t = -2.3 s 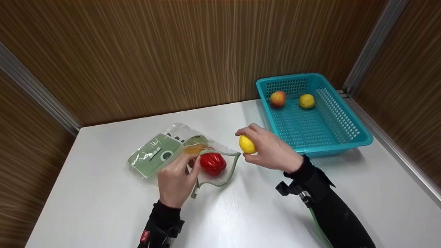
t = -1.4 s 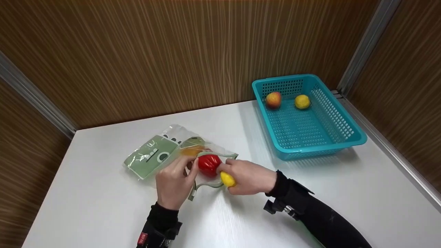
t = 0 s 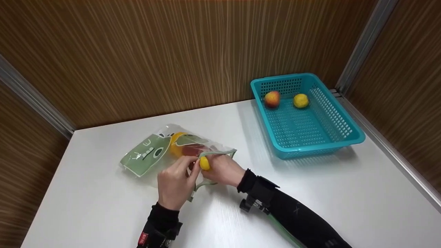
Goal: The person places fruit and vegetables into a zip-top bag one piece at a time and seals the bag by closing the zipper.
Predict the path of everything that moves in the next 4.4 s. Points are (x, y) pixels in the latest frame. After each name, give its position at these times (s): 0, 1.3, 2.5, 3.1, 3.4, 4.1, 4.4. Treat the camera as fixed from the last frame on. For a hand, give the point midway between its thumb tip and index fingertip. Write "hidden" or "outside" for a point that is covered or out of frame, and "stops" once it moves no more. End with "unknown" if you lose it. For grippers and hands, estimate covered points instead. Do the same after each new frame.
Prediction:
right hand: (205, 162) (208, 160) (207, 166) (224, 171) (239, 161) (281, 121) unknown

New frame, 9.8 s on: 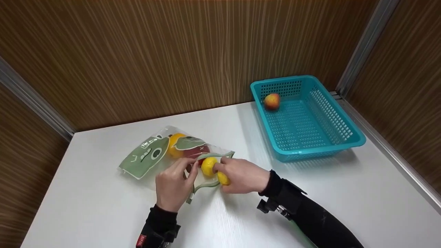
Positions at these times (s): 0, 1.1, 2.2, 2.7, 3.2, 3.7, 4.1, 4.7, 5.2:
yellow lemon: (209, 166) (200, 162) (190, 154) (190, 159) stops
yellow lemon: (223, 178) (209, 170) (200, 164) (200, 165) (202, 168) stops
right hand: (223, 178) (206, 169) (198, 156) (198, 156) (201, 160) (211, 176) (219, 176) (233, 167) (252, 158)

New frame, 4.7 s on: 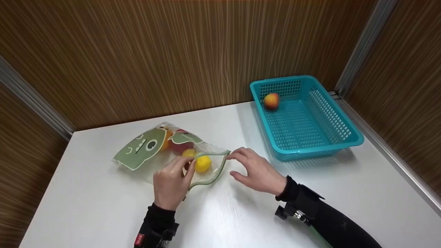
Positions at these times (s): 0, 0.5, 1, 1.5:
right hand: (232, 164) (251, 155) (278, 131) unknown

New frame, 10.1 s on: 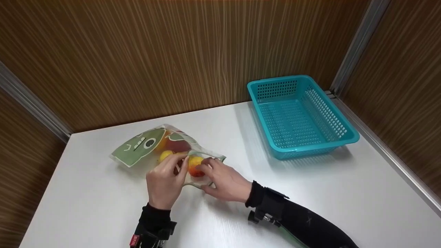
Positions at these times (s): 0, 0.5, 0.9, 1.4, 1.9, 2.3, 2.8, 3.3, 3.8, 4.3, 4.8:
zip-top bag with green cartoon print: (167, 154) (167, 154) (168, 154) (166, 154) (178, 158) (193, 158) (200, 155) (204, 154) (210, 157) (210, 160) (209, 162)
red-yellow peach: (196, 166) (197, 167) (197, 167) (194, 172) (197, 172) (211, 170) (213, 161) (207, 160) (210, 164) (213, 168) (213, 169)
red bell pepper: (178, 145) (178, 145) (178, 145) (178, 145) (192, 151) (203, 150) (207, 148) (213, 149) (223, 158) (227, 164) (227, 165)
orange fruit: (162, 141) (162, 141) (162, 141) (162, 141) (173, 144) hidden hidden hidden hidden hidden hidden
left hand: (192, 156) (190, 156) (190, 156) (189, 156) (195, 155) (212, 167) (201, 165) (182, 153) (179, 151) (182, 152) (183, 151)
right hand: (203, 177) (222, 163) (224, 162) (220, 166) (230, 151) (244, 139) (255, 130) (263, 127) (270, 132) (244, 143) (243, 144)

